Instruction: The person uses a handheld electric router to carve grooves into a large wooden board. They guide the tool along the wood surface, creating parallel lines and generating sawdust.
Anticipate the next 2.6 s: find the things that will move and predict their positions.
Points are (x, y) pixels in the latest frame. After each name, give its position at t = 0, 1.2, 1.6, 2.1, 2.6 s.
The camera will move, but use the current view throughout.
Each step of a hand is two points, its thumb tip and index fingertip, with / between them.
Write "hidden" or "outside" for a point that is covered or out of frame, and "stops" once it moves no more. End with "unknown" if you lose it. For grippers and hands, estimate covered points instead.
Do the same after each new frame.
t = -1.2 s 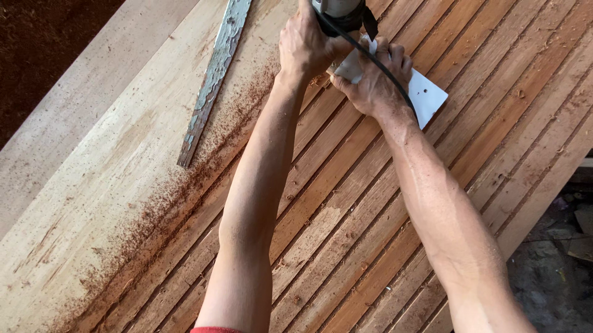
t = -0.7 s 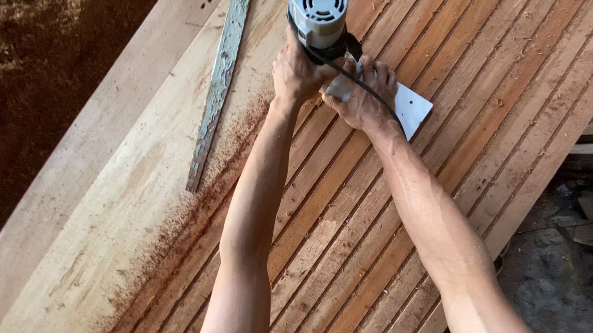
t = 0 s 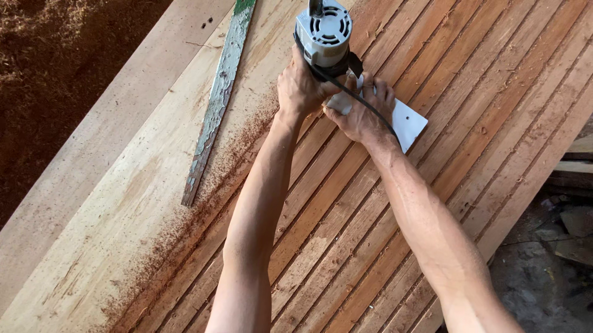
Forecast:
electric router with white base plate: (331, 58) (358, 29) (363, 26) (371, 17) (382, 7)
left hand: (349, 81)/(300, 45) (373, 52)/(324, 9) (380, 45)/(330, 2) (390, 30)/outside (396, 18)/outside
right hand: (326, 111)/(351, 76) (347, 85)/(370, 47) (352, 80)/(376, 40) (359, 70)/(382, 29) (366, 58)/(390, 19)

